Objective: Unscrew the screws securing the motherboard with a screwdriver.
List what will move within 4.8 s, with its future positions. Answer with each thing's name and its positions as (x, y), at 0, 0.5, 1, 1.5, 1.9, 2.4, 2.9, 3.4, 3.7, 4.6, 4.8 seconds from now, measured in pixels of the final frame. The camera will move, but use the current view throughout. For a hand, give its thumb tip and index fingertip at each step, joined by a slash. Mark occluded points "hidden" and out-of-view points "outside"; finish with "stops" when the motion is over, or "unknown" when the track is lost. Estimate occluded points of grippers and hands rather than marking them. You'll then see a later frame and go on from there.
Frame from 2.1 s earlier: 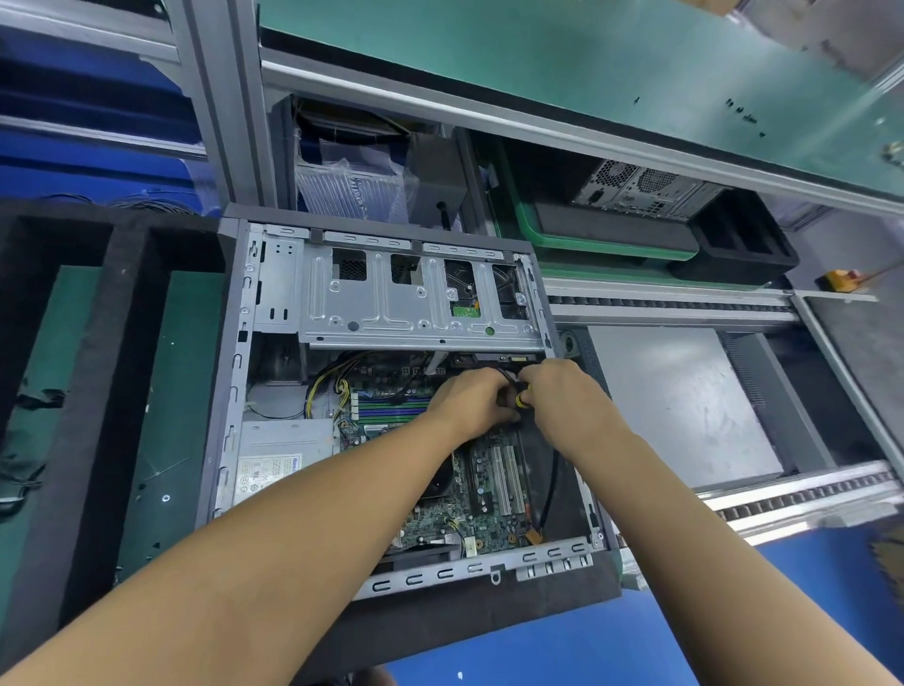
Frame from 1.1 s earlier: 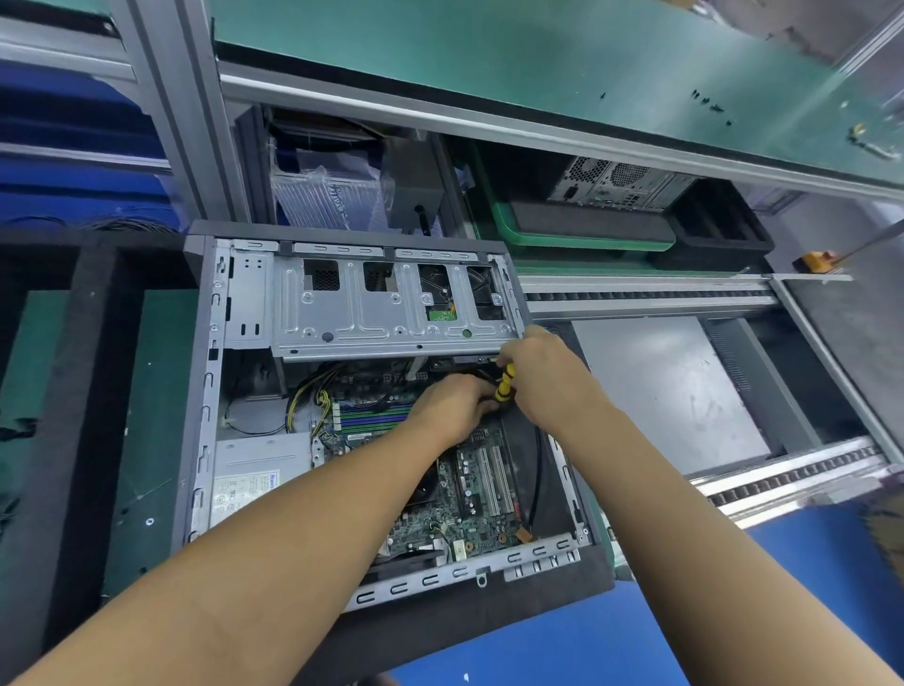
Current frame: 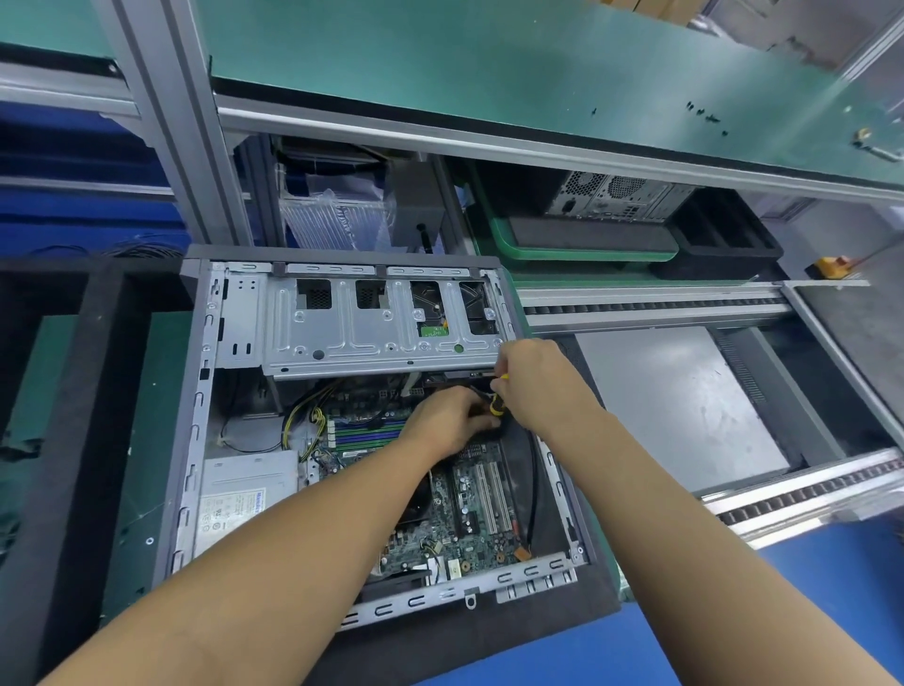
left hand: (500, 418)/(493, 416) (503, 422)/(492, 419) (500, 420)/(495, 417) (438, 417)/(430, 414) (443, 410)/(434, 417) stops
right hand: (495, 377)/(505, 368) (486, 379)/(510, 376) (486, 374)/(510, 366) (511, 388)/(500, 382) (506, 383)/(514, 364) (490, 388)/(495, 387) (520, 403)/(493, 385) (506, 393)/(509, 379) (512, 404)/(492, 385) (489, 394)/(492, 393) (528, 398)/(498, 367)

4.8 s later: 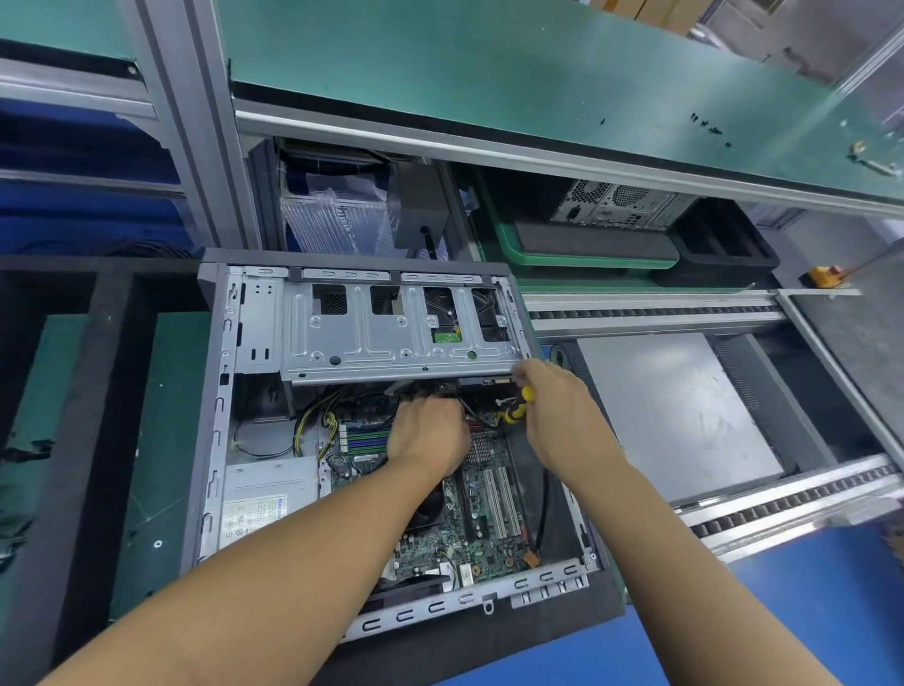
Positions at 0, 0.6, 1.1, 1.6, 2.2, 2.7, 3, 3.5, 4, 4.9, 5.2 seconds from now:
yellow and black screwdriver: (517, 410) (506, 417) (507, 416) (509, 411) (506, 416) (500, 421) (505, 415) (506, 415) (523, 407) (501, 399) (410, 374)
left hand: (455, 416)/(449, 425) (456, 414)/(450, 424) (457, 412)/(451, 421) (457, 414)/(451, 424) (452, 420)/(449, 428) (454, 416)/(450, 422) (454, 416)/(450, 423) (453, 418)/(451, 427) (482, 456)/(470, 433) (453, 406)/(462, 415) (336, 363)/(355, 369)
right hand: (541, 406)/(512, 374) (507, 394)/(510, 390) (525, 416)/(506, 405) (532, 416)/(511, 392) (521, 406)/(515, 385) (501, 399)/(499, 400) (518, 409)/(505, 389) (526, 413)/(501, 389) (550, 398)/(526, 380) (486, 354)/(514, 366) (402, 311)/(450, 328)

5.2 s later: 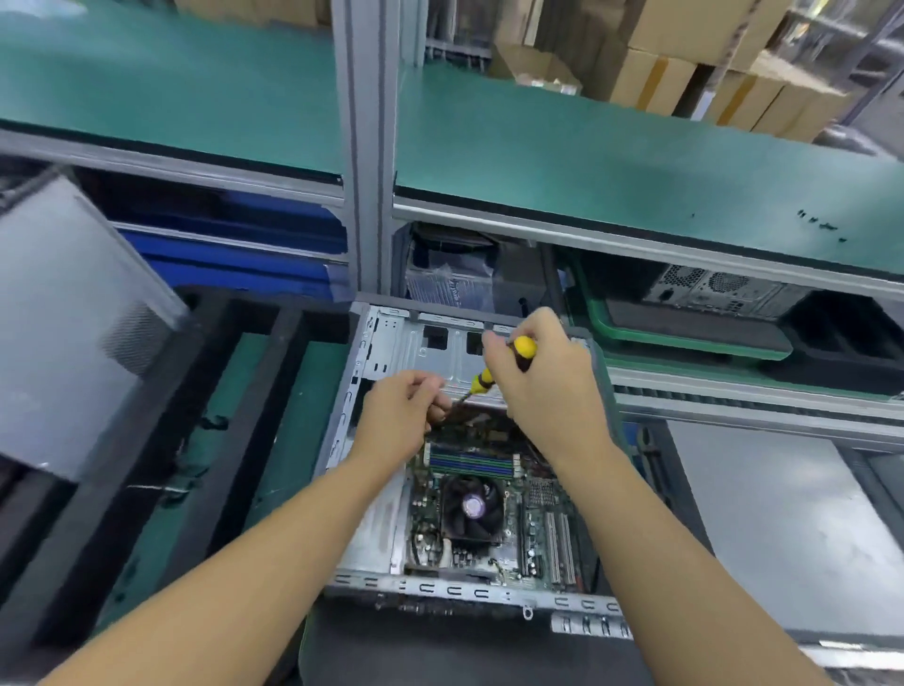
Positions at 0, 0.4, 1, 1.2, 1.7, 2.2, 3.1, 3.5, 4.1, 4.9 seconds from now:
yellow and black screwdriver: (484, 379) (327, 387) (169, 478) (180, 500) (195, 501) (334, 444) (544, 457) (597, 446) (549, 441) (587, 432)
yellow and black power cable bundle: (410, 429) (410, 429) (410, 429) (410, 429) (410, 429) (415, 433) (423, 440) (422, 462) (411, 465) (411, 460)
left hand: (432, 380)/(445, 386) (276, 383)/(283, 400) (181, 567)/(185, 573) (200, 576)/(217, 579) (187, 546)/(219, 535) (274, 433)/(294, 432) (423, 446)/(414, 448) (444, 458)/(447, 425) (421, 456)/(420, 446) (440, 452)/(426, 441)
right hand: (484, 333)/(518, 351) (331, 377)/(373, 375) (175, 486)/(179, 484) (186, 508)/(193, 505) (205, 513)/(208, 506) (337, 456)/(341, 447) (550, 464)/(549, 465) (606, 470)/(595, 456) (561, 461)/(552, 446) (590, 447)/(582, 432)

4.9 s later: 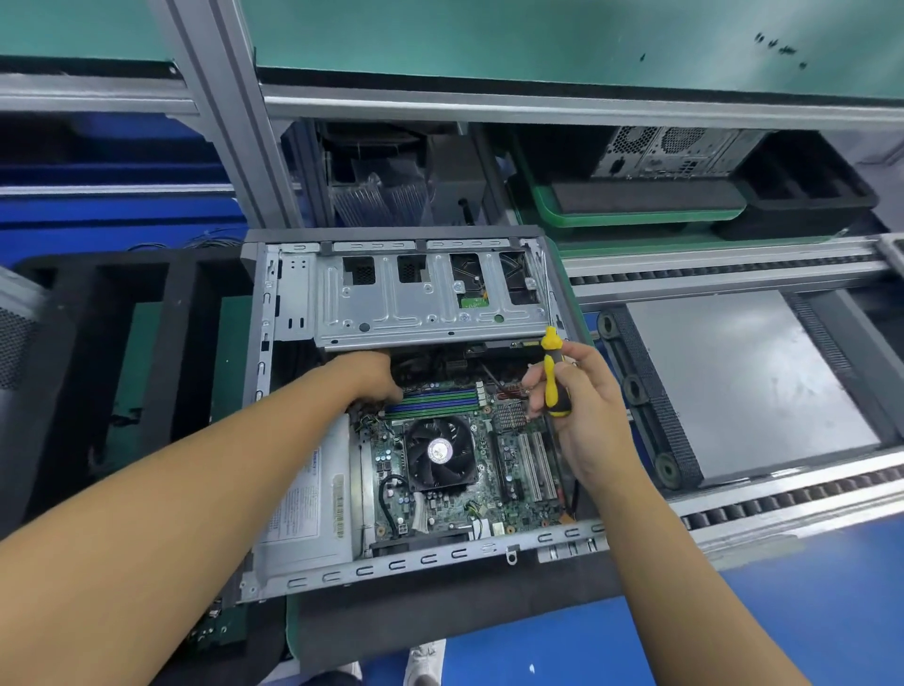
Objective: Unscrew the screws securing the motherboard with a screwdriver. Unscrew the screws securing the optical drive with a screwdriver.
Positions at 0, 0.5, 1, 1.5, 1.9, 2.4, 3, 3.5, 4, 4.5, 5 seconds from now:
yellow and black screwdriver: (551, 349) (526, 364) (483, 374) (460, 366) (652, 376) hidden hidden hidden hidden hidden hidden
yellow and black power cable bundle: (367, 409) (444, 406) (454, 391) (431, 404) (419, 394) stops
left hand: (395, 397)/(377, 389) (443, 454)/(431, 396) (446, 392)/(441, 378) (453, 371)/(465, 356) (623, 399)/(630, 381) (606, 415)/(618, 408) (431, 381)/(454, 368) outside outside outside outside
right hand: (556, 365)/(545, 351) (535, 383)/(523, 369) (497, 390)/(484, 378) (459, 382)/(453, 363) (646, 387)/(651, 375) (590, 473)/(588, 469) (484, 356)/(470, 374) outside unknown

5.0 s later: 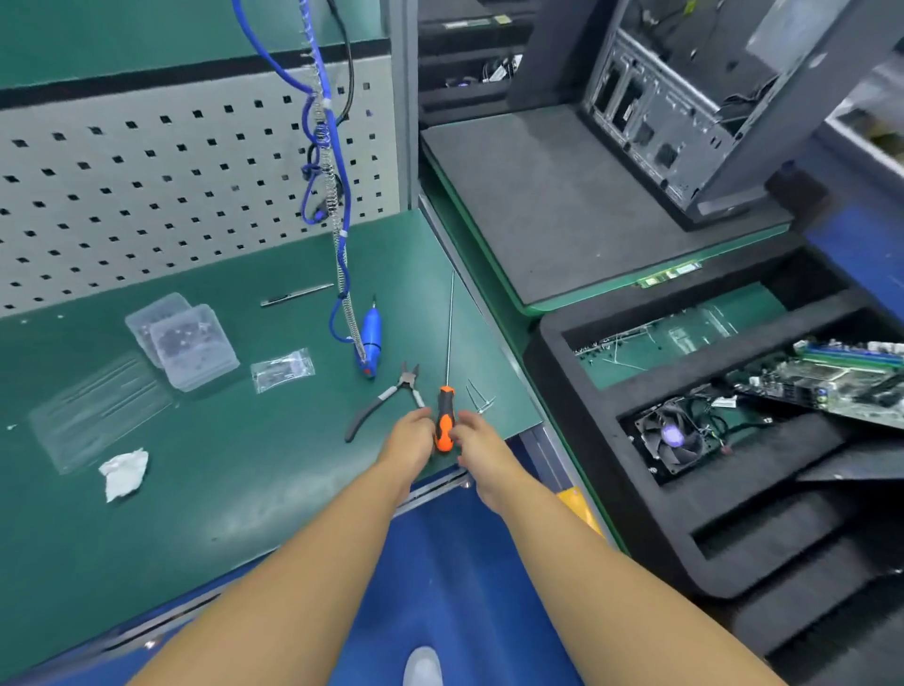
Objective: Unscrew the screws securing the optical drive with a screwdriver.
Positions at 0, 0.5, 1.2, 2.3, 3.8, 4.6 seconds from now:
long orange and black screwdriver: (445, 413) (486, 407) outside hidden hidden hidden
left hand: (432, 439)/(458, 424) (460, 402)/(470, 402) outside unknown
right hand: (448, 428)/(448, 414) (474, 424)/(463, 430) outside unknown

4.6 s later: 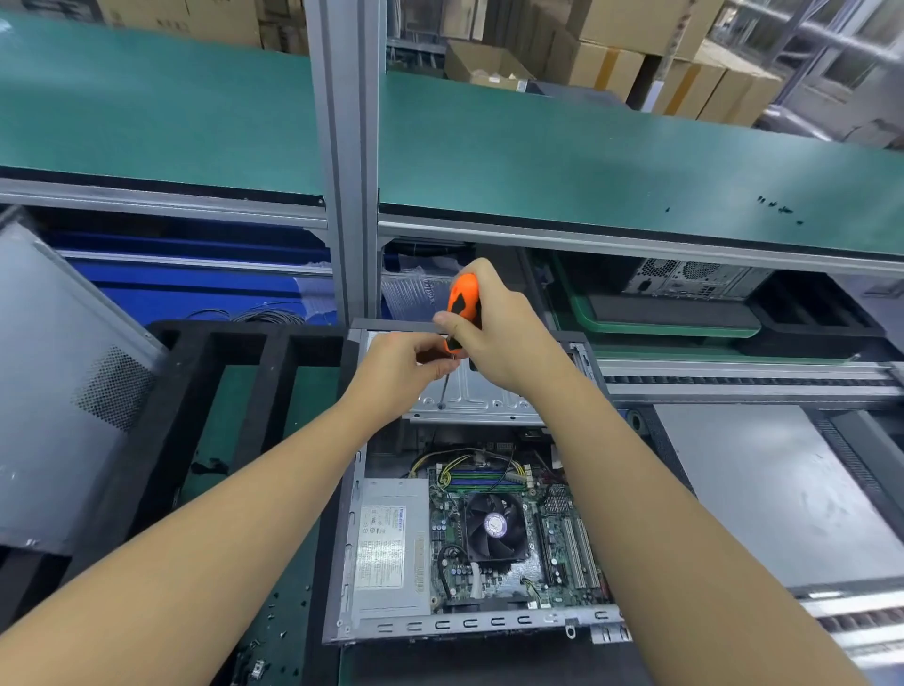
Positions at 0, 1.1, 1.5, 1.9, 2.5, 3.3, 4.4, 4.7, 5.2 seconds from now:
long orange and black screwdriver: (459, 314) (457, 321) (458, 303) (456, 299) (454, 294) (453, 303) (457, 288) (458, 295) (458, 310)
left hand: (454, 360)/(460, 359) (459, 369)/(452, 362) (463, 342)/(464, 323) (467, 342)/(468, 320) (469, 346)/(463, 322) (452, 347)/(459, 328) (474, 344)/(468, 320) (468, 347)/(467, 338) (465, 352)/(470, 341)
right hand: (435, 311)/(458, 290) (438, 291)/(445, 287) (442, 301)/(435, 285) (444, 296)/(441, 285) (443, 292)/(457, 290) (454, 299)/(435, 284) (462, 295)/(469, 298) (442, 304)/(455, 289) (463, 319)/(451, 292)

